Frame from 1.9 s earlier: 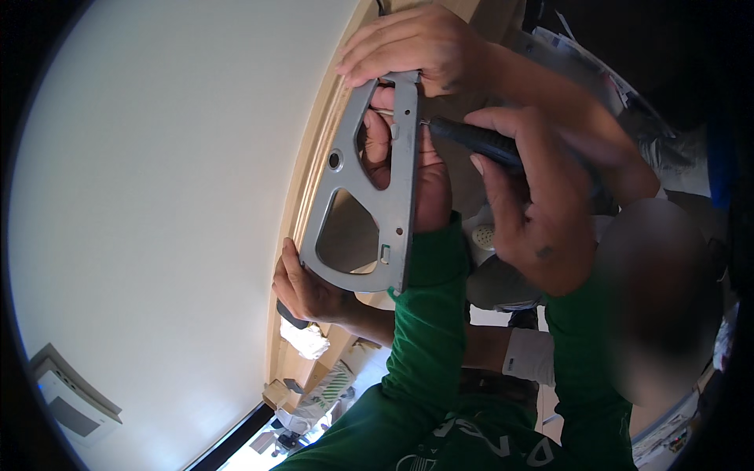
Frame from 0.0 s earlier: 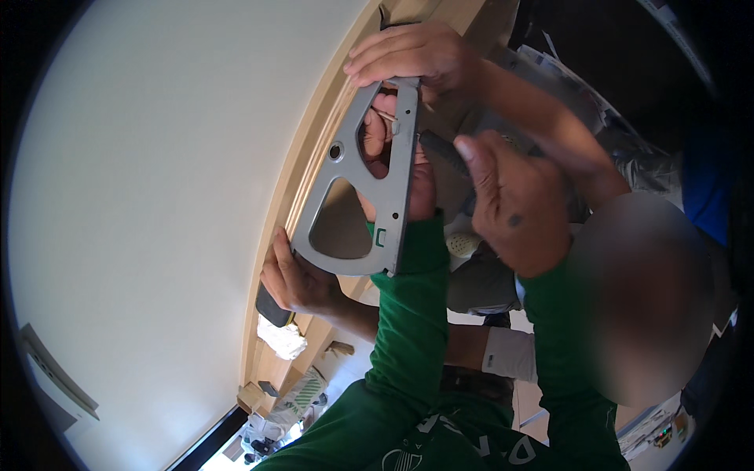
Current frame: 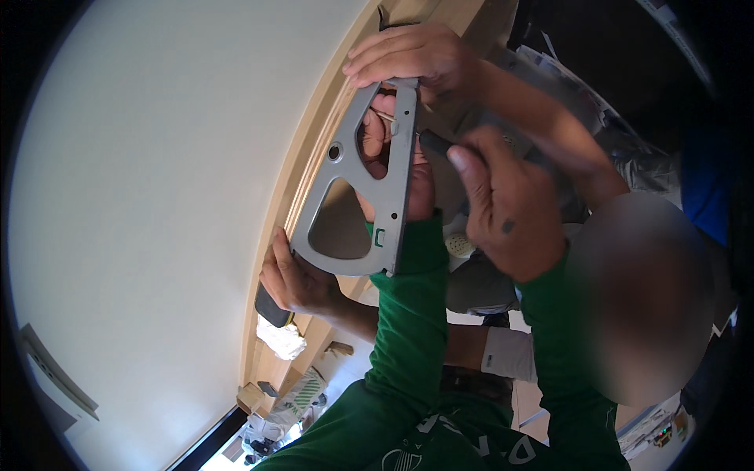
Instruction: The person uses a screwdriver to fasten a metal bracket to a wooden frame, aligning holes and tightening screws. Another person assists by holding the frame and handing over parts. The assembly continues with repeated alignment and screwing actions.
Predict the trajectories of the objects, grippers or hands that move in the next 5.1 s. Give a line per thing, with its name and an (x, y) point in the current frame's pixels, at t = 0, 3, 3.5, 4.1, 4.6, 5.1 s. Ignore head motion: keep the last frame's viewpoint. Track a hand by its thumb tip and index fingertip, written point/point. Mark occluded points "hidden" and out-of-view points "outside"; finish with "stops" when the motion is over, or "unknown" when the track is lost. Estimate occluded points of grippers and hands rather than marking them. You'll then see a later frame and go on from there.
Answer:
right hand: (455, 162)/(469, 136) (450, 169)/(458, 165) (445, 167)/(452, 169) (455, 157)/(463, 147) (448, 165)/(457, 162) (457, 153)/(465, 150)

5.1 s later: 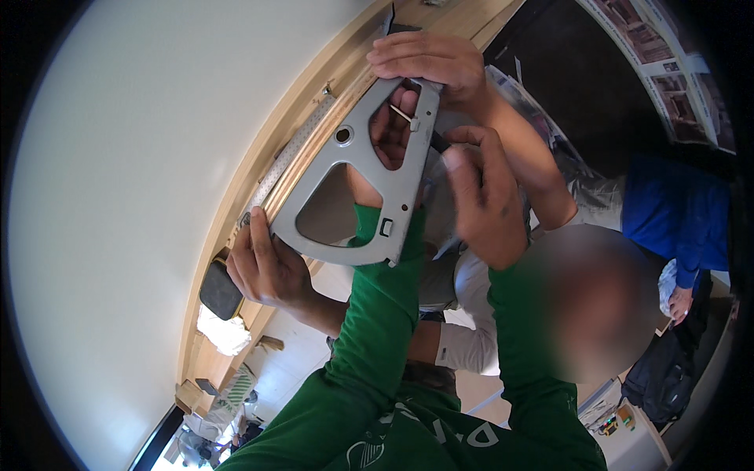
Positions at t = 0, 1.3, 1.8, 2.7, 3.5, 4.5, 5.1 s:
black-handled screwdriver: (437, 141) (445, 142) (453, 146) (456, 146) (459, 150) (465, 160) (451, 159)
gray metal bracket on wooden panel: (366, 172) (371, 172) (379, 172) (382, 173) (377, 171) stops
left hand: (269, 225)/(255, 209) (270, 233)/(261, 222) (266, 229)/(264, 220) (274, 224)/(272, 226) (272, 228)/(272, 227) (276, 227)/(267, 223) (277, 219)/(270, 217)
right hand: (452, 155)/(456, 152) (451, 160)/(458, 163) (448, 157)/(459, 143) (444, 160)/(444, 144) (459, 154)/(453, 129) (450, 158)/(449, 136) (447, 145)/(432, 162)

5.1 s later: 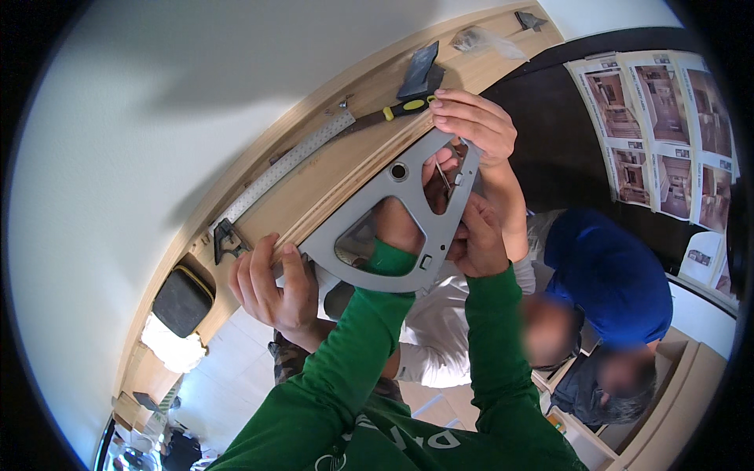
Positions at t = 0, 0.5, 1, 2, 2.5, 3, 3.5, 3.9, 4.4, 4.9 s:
black-handled screwdriver: (459, 206) (449, 206) (444, 209) (485, 224) (484, 223) (486, 221) (480, 229) (489, 232) (475, 222) (454, 285)
gray metal bracket on wooden panel: (406, 207) (390, 199) (400, 204) (439, 243) (434, 241) (429, 238) (427, 238) (426, 243) (418, 239) (418, 235)
left hand: (292, 242)/(287, 239) (353, 278)/(343, 244) (387, 197)/(380, 168) (428, 254)/(421, 221) (426, 257)/(417, 228) (425, 266)/(425, 225) (422, 269)/(419, 229) (433, 270)/(433, 205) (421, 263)/(430, 200) (411, 274)/(399, 225)
right hand: (459, 193)/(440, 205) (430, 195)/(428, 185) (429, 202)/(429, 188) (477, 227)/(484, 222) (468, 226)/(457, 235) (481, 229)/(492, 221) (465, 233)/(464, 245) (476, 230)/(487, 220) (462, 225)/(464, 212) (450, 287)/(449, 274)

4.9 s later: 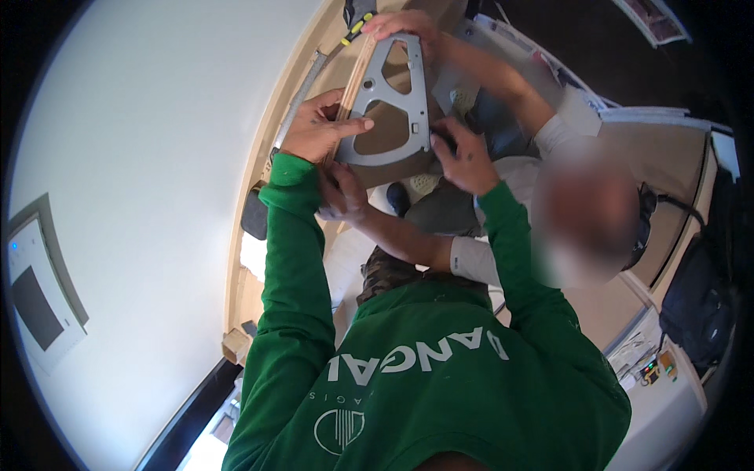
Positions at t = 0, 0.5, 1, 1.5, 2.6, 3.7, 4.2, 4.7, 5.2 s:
black-handled screwdriver: (439, 134) (388, 174) (377, 172) (374, 172) hidden hidden (384, 158) (413, 152) (410, 154)
gray metal bracket on wooden panel: (386, 102) (367, 94) (332, 82) (320, 66) (314, 55) (330, 64) (382, 96) stops
left hand: (368, 123)/(359, 99) (338, 127)/(332, 117) (324, 120)/(315, 101) (309, 109)/(300, 93) (296, 99)/(291, 93) (313, 112)/(309, 102) (358, 127)/(341, 128) (357, 134)/(343, 123) (358, 134)/(344, 124)
right hand: (431, 135)/(433, 126) (393, 188)/(394, 173) (381, 189)/(387, 180) (380, 198)/(383, 187) (386, 193)/(382, 187) (373, 176)/(375, 166) (383, 153)/(376, 158) (401, 157)/(401, 142) (400, 158)/(398, 147)

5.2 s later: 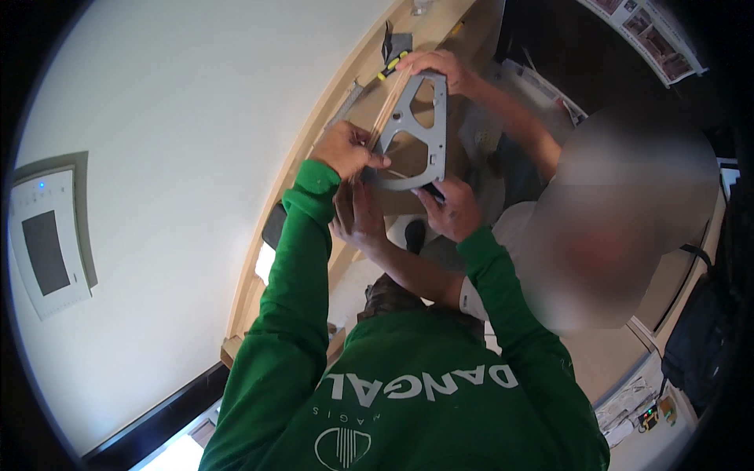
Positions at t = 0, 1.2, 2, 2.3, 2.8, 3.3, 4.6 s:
left hand: (384, 163)/(372, 153) (391, 161)/(371, 140) (390, 159)/(372, 145) (388, 162)/(373, 148) (389, 162)/(375, 153) (388, 164)/(378, 152) (365, 177)/(371, 171)

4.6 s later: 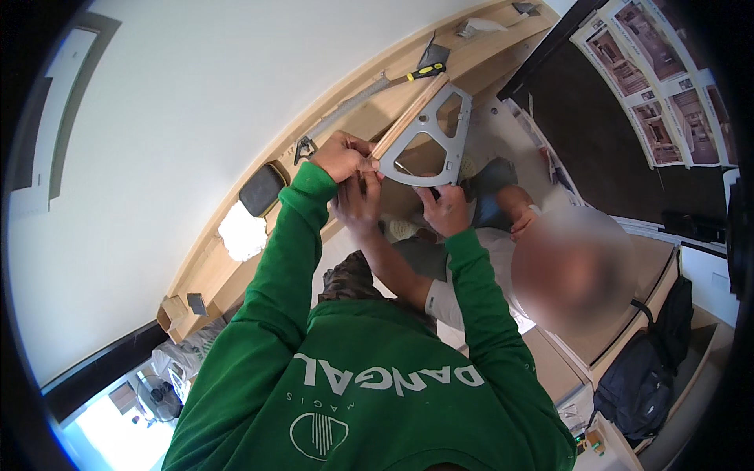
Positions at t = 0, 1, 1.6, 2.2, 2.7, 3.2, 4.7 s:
black-handled screwdriver: (431, 191) (430, 191) (426, 182) (434, 194) (423, 188) (424, 197) (475, 296)
gray metal bracket on wooden panel: (432, 137) (433, 140) (433, 141) (433, 140) (432, 142) (430, 139) (439, 163)
left hand: (374, 163)/(379, 159) (374, 165)/(368, 161) (383, 167)/(379, 171) (384, 164)/(375, 171) (402, 148)/(399, 148) (397, 147)/(391, 145) (321, 249)/(312, 239)
right hand: (416, 186)/(418, 178) (418, 189)/(420, 180) (427, 189)/(429, 177) (422, 197)/(421, 186) (419, 196)/(425, 185) (414, 194)/(415, 190) (470, 300)/(479, 302)

